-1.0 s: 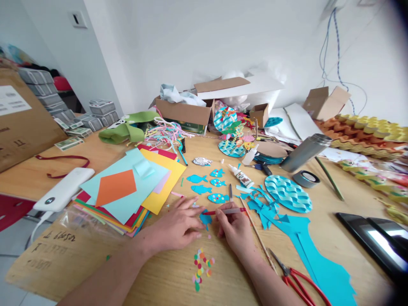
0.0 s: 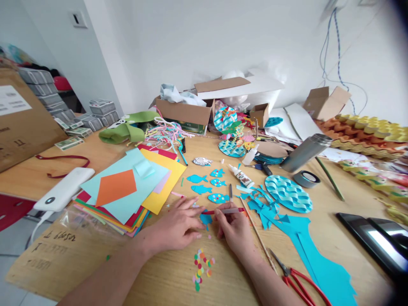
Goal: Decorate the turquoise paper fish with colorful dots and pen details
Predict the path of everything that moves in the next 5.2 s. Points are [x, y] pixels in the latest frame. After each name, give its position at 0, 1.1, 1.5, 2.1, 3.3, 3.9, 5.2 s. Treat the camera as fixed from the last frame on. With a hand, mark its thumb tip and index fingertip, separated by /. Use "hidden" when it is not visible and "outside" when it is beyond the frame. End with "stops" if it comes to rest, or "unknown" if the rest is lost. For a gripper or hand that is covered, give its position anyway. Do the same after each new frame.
red pen: [223, 211] [241, 213] [227, 224] [229, 242] stops
black pen with clear barrel: [230, 195] [230, 195] [230, 195] [232, 204] [223, 209] stops
right hand: [214, 207]/[215, 214] [230, 206]/[230, 211] [229, 221]/[216, 217] [235, 198]/[232, 194] [214, 206]/[216, 212] [214, 205]/[214, 217] [213, 204]/[213, 217]

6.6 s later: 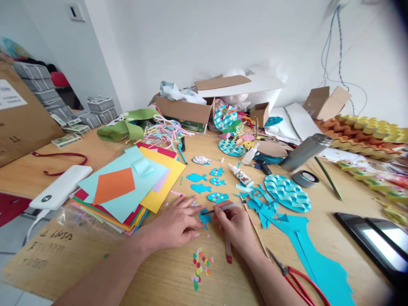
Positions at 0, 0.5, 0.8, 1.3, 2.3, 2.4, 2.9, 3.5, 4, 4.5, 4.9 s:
right hand: [213, 205]/[213, 216] [213, 206]/[213, 215] [214, 206]/[213, 214] [214, 207]/[212, 213] [214, 207]/[213, 214] [214, 207]/[212, 214] [214, 208]/[213, 215] [214, 207]/[213, 216] [214, 209]/[213, 216] [220, 205]/[220, 211] [224, 205]/[226, 208]

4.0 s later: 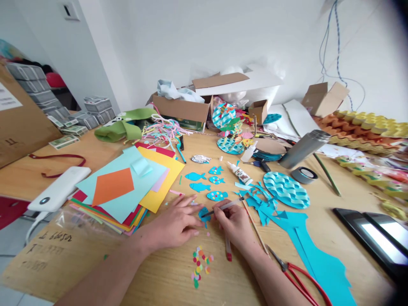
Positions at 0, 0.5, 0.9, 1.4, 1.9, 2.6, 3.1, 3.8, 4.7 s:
black pen with clear barrel: [219, 209] [224, 208] [228, 206] [229, 205] [227, 205] [225, 205] stops
left hand: [197, 233]/[204, 230] [196, 233]/[204, 230] [194, 232]/[204, 231] [195, 234]/[204, 228] [197, 238]/[205, 227] [200, 239]/[206, 226] stops
right hand: [213, 207]/[213, 214] [219, 203]/[219, 209] [223, 203]/[226, 206] [224, 204]/[225, 207] [223, 204]/[223, 207] [218, 203]/[218, 210] stops

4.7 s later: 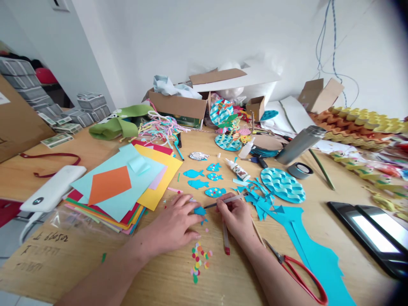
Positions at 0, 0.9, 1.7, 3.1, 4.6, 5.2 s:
black pen with clear barrel: [221, 202] [221, 202] [221, 203] [221, 203] [245, 193] [233, 192]
right hand: [217, 199]/[217, 205] [217, 199]/[217, 206] [217, 199]/[217, 206] [218, 201]/[217, 206] [233, 190]/[231, 189] [241, 201]/[226, 189]

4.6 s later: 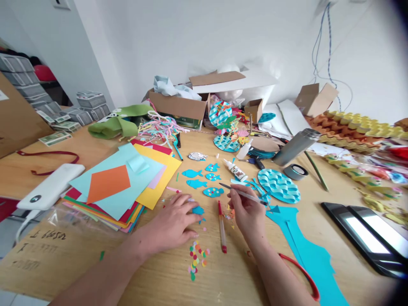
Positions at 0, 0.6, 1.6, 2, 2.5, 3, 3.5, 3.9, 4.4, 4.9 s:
red pen: [222, 226] [222, 226] [222, 226] [223, 226] [226, 205] [224, 203] [222, 201] [221, 200] [221, 200] hidden
black pen with clear barrel: [242, 193] [231, 192] [239, 202] [226, 215] [239, 210] [237, 206] [225, 208] [226, 214] [225, 213] [223, 213]
left hand: [196, 237]/[202, 220] [197, 236]/[201, 223] [196, 236]/[201, 223] [196, 235]/[200, 223] [197, 237]/[203, 223] [194, 219]/[195, 219] [186, 221]/[191, 224] stops
right hand: [231, 190]/[229, 189] [239, 201]/[224, 189] [223, 197]/[222, 206] [228, 220]/[220, 216] [226, 199]/[217, 195] [225, 196]/[217, 201] [212, 204]/[216, 207] [211, 208]/[215, 215] [210, 206]/[215, 212] [209, 207]/[214, 215]

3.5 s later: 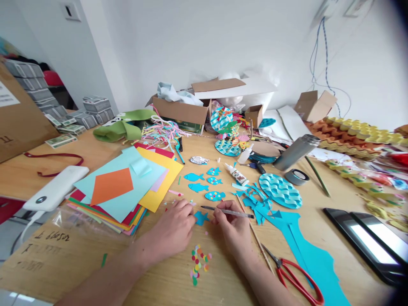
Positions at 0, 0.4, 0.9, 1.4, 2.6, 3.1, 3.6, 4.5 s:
right hand: [214, 208]/[218, 211] [213, 212]/[217, 218] stops

